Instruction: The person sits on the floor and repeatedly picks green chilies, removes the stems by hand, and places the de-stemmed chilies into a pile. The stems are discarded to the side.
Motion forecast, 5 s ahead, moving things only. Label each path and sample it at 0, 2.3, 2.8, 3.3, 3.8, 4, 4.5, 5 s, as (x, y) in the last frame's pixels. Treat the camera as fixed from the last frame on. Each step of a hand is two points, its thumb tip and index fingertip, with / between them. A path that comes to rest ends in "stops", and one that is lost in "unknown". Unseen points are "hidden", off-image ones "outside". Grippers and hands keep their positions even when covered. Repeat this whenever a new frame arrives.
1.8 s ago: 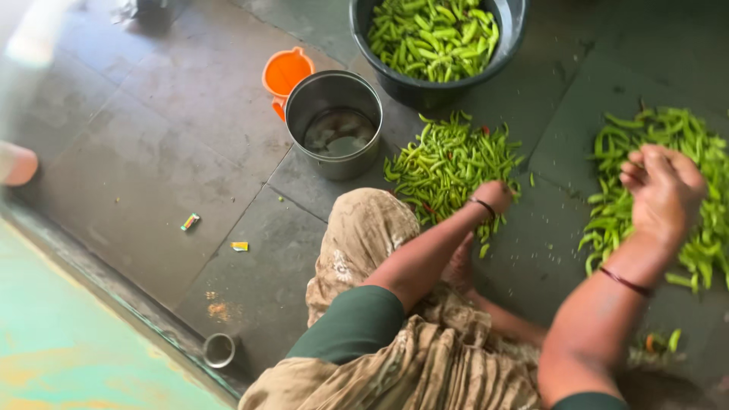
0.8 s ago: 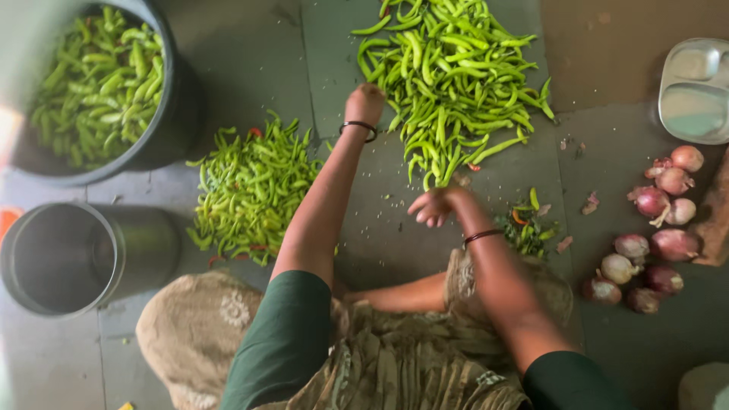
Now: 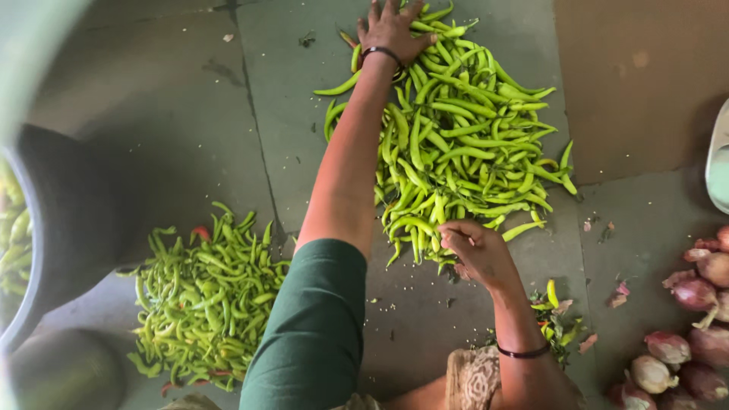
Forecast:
heap of large green chilies: (456, 137) hidden (399, 174) (423, 197) (419, 203) stops
short curved green chili: hidden (584, 119) (560, 123) hidden hidden hidden hidden hidden
long curved green chili: (566, 166) (566, 166) (549, 173) hidden hidden hidden hidden hidden
right hand: (446, 235)/(440, 229) (534, 206)/(538, 195) (540, 204)/(540, 195) (564, 204)/(575, 198) (550, 192)/(554, 187) (492, 216)/(493, 203) (288, 403)/(281, 392) (355, 233)/(348, 227)

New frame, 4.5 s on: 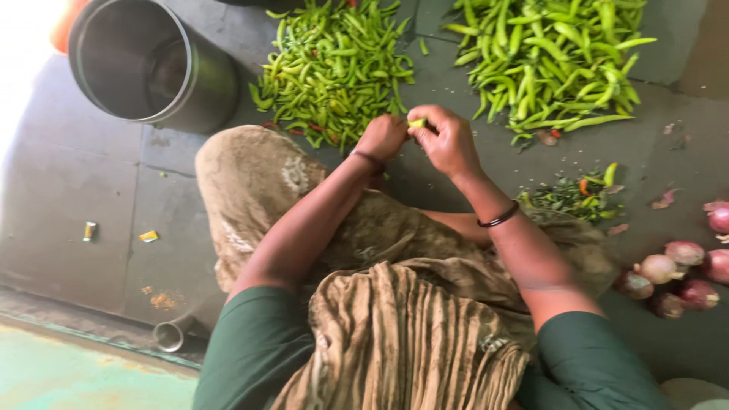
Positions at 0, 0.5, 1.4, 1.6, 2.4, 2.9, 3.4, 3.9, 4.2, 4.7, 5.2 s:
handful of green chilies: (418, 123) (424, 125) (435, 127) (487, 112) (524, 93) (525, 104) (514, 99) (601, 111) (688, 132) (563, 144) (574, 159)
left hand: (409, 131)/(405, 130) (437, 87)/(435, 80) (421, 101)/(425, 97) (425, 55)/(430, 43) (490, 94)/(492, 109) (502, 96)/(505, 112) (484, 103)/(481, 118) (521, 158)/(524, 138) (502, 102)/(508, 94) (504, 81)/(503, 71) (491, 100)/(473, 106)
right hand: (413, 130)/(414, 116) (481, 69)/(479, 60) (433, 122)/(438, 115) (499, 90)/(501, 94) (538, 73)/(532, 65) (534, 79)/(533, 84) (499, 100)/(514, 87) (626, 90)/(618, 79) (718, 107)/(711, 104) (567, 132)/(573, 134) (570, 152)/(580, 154)

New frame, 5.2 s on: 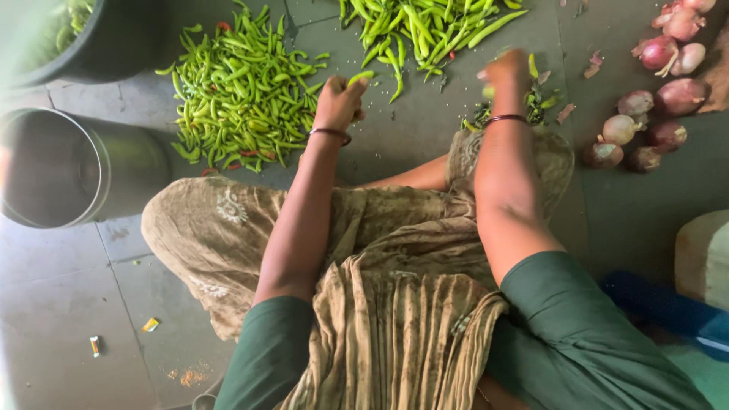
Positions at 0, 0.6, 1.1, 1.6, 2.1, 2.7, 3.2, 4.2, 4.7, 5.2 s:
handful of green chilies: (487, 84) (437, 93) (383, 103) (380, 111) (402, 82) (386, 90) (370, 98) (363, 100) (366, 92) (355, 100)
light green chili: (360, 79) (361, 86) (365, 105) hidden hidden hidden hidden hidden hidden hidden
left hand: (365, 77)/(354, 90) (356, 99)/(359, 95) (370, 110)/(369, 109) (350, 74)/(355, 74) (362, 83)/(363, 88) (367, 92)/(375, 94) (365, 108)/(365, 115) (350, 112)/(349, 112) (333, 84)/(337, 78) (349, 105)/(345, 104)
right hand: (480, 80)/(491, 76) (481, 71)/(490, 59) (357, 98)/(362, 92) (362, 100)/(363, 93) (401, 65)/(403, 52) (371, 84)/(378, 79) (359, 96)/(358, 93) (342, 95)/(350, 89) (356, 94)/(351, 85) (342, 104)/(345, 98)

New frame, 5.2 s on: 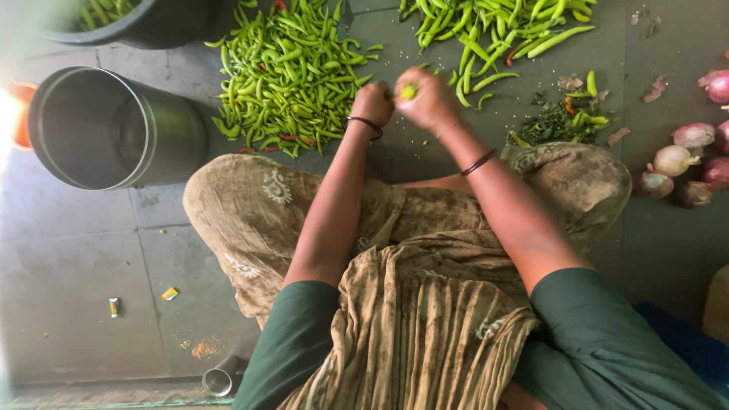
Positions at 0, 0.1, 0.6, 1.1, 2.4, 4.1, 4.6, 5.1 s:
handful of green chilies: (409, 92) (390, 104) (432, 87) (414, 100) (417, 102) outside hidden hidden
left hand: (394, 97)/(389, 96) (373, 87)/(369, 86) (379, 79)/(376, 72) (393, 93)/(388, 97) (394, 67)/(413, 86) (397, 69)/(385, 55) (383, 51)/(380, 50) (370, 79)/(372, 79)
right hand: (395, 94)/(400, 89) (385, 110)/(388, 104) (440, 96)/(437, 86) (399, 85)/(404, 80) (408, 91)/(404, 82) outside outside (412, 112)/(408, 115)

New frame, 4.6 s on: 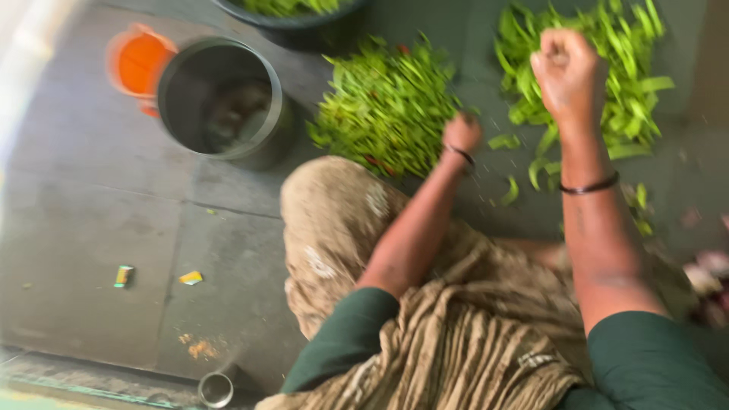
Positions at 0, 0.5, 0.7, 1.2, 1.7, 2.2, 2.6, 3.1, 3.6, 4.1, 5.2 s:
handful of green chilies: hidden hidden hidden (502, 139) (531, 163) (510, 167) (494, 166) (522, 153) (506, 161) (551, 172) (502, 163)
left hand: (475, 118)/(469, 116) (449, 137)/(450, 137) (459, 146)/(458, 146) (477, 147)/(479, 147) (463, 155)/(461, 155) (498, 171)/(509, 157) (464, 166)/(462, 164) (493, 154)/(494, 156) (456, 139)/(458, 149) (462, 136)/(463, 130) (476, 151)/(474, 158)
right hand: (536, 60)/(542, 51) (481, 175)/(475, 177) (471, 175)/(466, 166) (512, 131)/(509, 129) (537, 142)/(537, 141) (516, 171)/(513, 164) (500, 170)/(503, 164) (526, 141)/(527, 145) (501, 157)/(506, 156) (562, 160)/(568, 157) (500, 154)/(506, 153)

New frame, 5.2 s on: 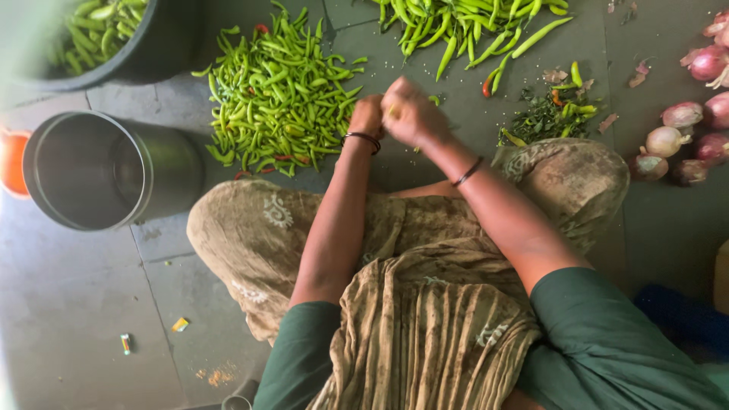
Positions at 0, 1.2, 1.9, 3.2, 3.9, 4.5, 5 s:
handful of green chilies: (395, 112) (450, 66) (424, 84) (403, 109) (424, 97) (415, 94) (393, 137)
left hand: (386, 97)/(389, 104) (393, 95)/(395, 96) (384, 107)/(385, 111) (388, 99)/(391, 110) (380, 82)/(382, 89) (391, 103)/(397, 108) (362, 91)/(362, 99)
right hand: (391, 103)/(393, 100) (442, 57)/(460, 49) (420, 79)/(421, 71) (393, 107)/(395, 102) (421, 87)/(424, 70) (404, 78)/(401, 74) (389, 128)/(392, 115)

